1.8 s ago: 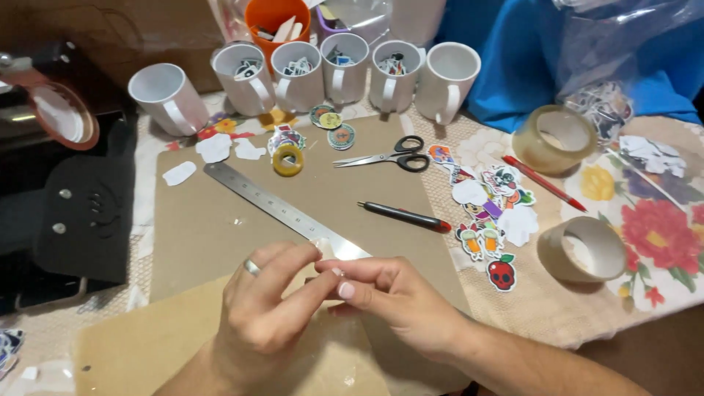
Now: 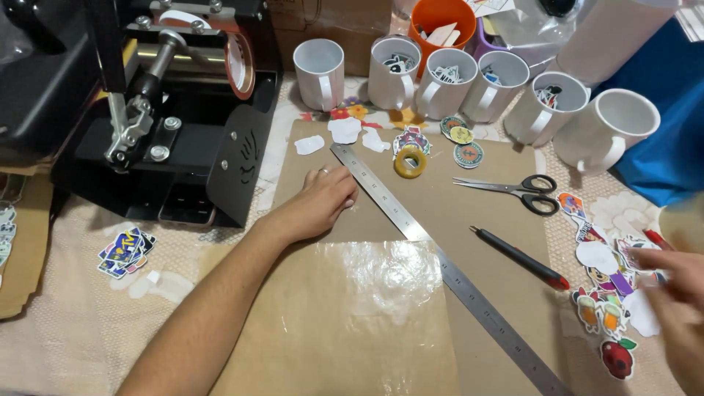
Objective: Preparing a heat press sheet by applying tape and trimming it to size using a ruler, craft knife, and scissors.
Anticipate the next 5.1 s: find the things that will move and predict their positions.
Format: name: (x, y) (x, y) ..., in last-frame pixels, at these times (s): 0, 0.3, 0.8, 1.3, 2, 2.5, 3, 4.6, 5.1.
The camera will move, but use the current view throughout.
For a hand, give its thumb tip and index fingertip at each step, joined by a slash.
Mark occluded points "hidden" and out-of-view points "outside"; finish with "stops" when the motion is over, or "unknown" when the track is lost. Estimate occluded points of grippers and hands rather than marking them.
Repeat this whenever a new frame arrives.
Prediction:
brown glossy taped sheet: (330, 324) (330, 324) (330, 324) (330, 324) (330, 324) (330, 324) (330, 324) (324, 334) (398, 280)
steel ruler: (435, 253) (435, 253) (435, 253) (435, 253) (435, 253) (435, 253) (435, 253) (491, 258) (563, 236)
clear tape scrap: hidden (344, 209) (372, 185) (374, 180) hidden hidden hidden hidden hidden
left hand: (352, 201)/(349, 204) (343, 198)/(336, 202) (370, 180)/(373, 177) (375, 179)/(380, 168) (394, 250)/(397, 194) (377, 275)/(374, 238) (400, 329)/(457, 286) (408, 334)/(455, 333) (390, 169)/(411, 169)
right hand: (647, 280)/(635, 248) (379, 220)/(373, 210) (373, 187)/(378, 164) (392, 180)/(372, 173) (701, 210)/(675, 195) unknown

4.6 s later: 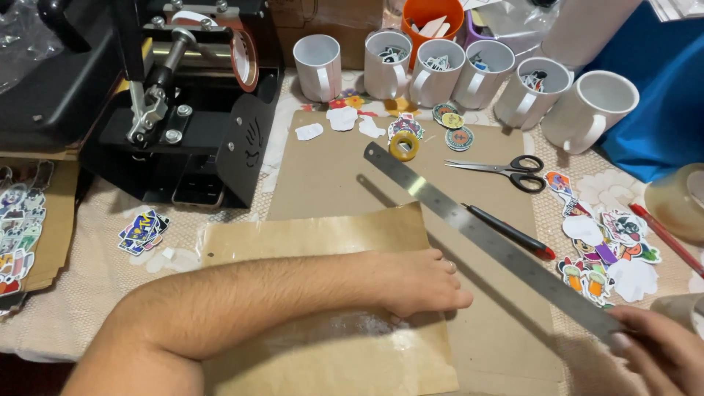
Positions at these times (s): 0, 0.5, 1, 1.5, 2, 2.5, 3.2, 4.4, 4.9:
brown glossy taped sheet: (324, 303) (378, 222) (364, 214) (307, 304) (311, 313) (315, 298) (305, 299) stops
steel ruler: (484, 236) (551, 211) (658, 169) (435, 253) (417, 278) (411, 271) (423, 265) (412, 254) (409, 254)
left hand: (404, 306)/(449, 304) (373, 134)/(392, 133) (192, 226)/(187, 199) (212, 349)/(192, 328) (361, 285)/(341, 256) (397, 258)/(361, 201) (403, 251)/(368, 197) (400, 269)/(362, 192) (402, 271)/(364, 190)

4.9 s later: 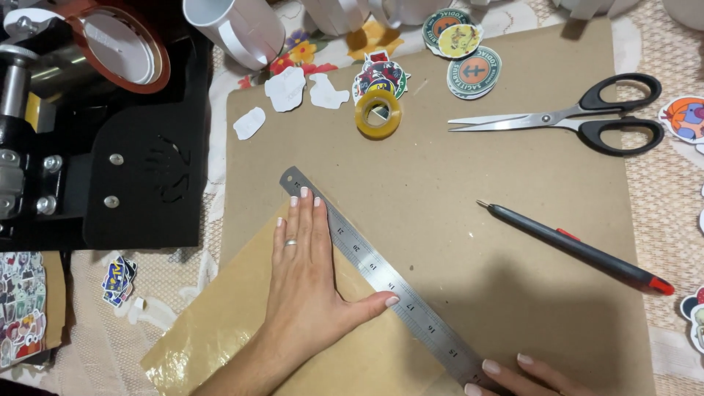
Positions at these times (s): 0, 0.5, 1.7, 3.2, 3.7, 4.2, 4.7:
steel ruler: (393, 288) (395, 288) (418, 307) stops
black and red craft knife: (575, 247) (575, 247) (353, 215) (312, 226) (330, 267) (373, 311) (426, 352)
left hand: (395, 299)/(318, 200) (396, 300)/(319, 199) (397, 295)/(311, 201) (394, 296)/(310, 199) (380, 312)/(307, 211) (392, 298)/(310, 205) (398, 290)/(312, 198)

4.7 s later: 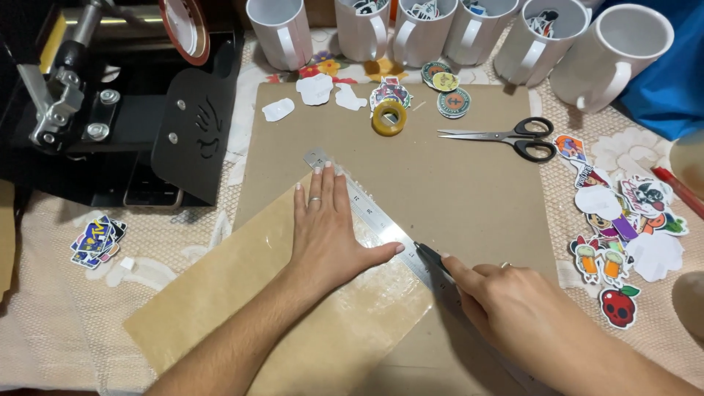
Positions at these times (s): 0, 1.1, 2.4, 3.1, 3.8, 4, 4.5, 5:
brown glossy taped sheet: (280, 303) (280, 303) (291, 273) (332, 262) (323, 283) (347, 297) (333, 258) (316, 224)
black and red craft knife: (443, 267) (495, 197) (491, 176) stops
left hand: (402, 247)/(339, 171) (398, 247)/(340, 173) (248, 167)/(239, 169) (291, 157)/(283, 154) (314, 179)/(320, 159) (351, 203)/(365, 185) (309, 162)/(316, 147) (257, 142)/(259, 122)
right hand: (465, 293)/(447, 263) (515, 239)/(498, 192) (474, 274)/(443, 231) (505, 223)/(494, 223) (501, 250)/(489, 230) (448, 243)/(439, 195) (502, 193)/(480, 186) (494, 215)/(489, 226)

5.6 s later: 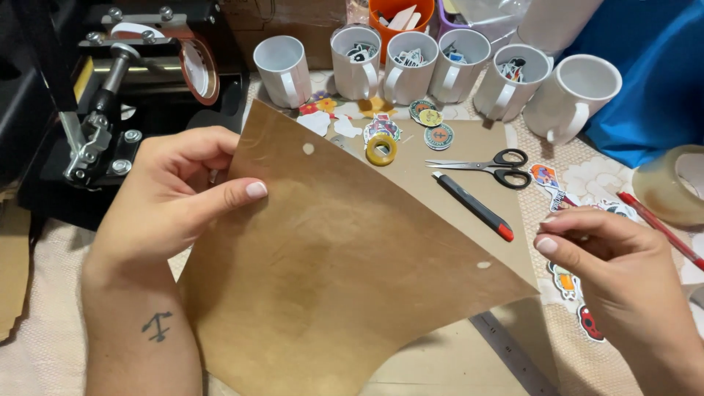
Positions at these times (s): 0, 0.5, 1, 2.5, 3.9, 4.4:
brown glossy taped sheet: (319, 264) (316, 288) (316, 284) (314, 263) (340, 158) (376, 147)
black-handled scissors: (487, 167) (487, 167) (484, 173) (557, 306) (535, 166) (539, 149)
left hand: (261, 186)/(265, 168) (267, 202)/(277, 183) (251, 186)/(263, 164) (247, 175)/(259, 154) (163, 65)/(156, 39) (199, 53)/(228, 90)
right hand: (542, 246)/(546, 224) (532, 187)/(521, 187) (512, 185)/(486, 162) (534, 332)/(555, 335) (494, 180)/(499, 172) (505, 158)/(507, 148)

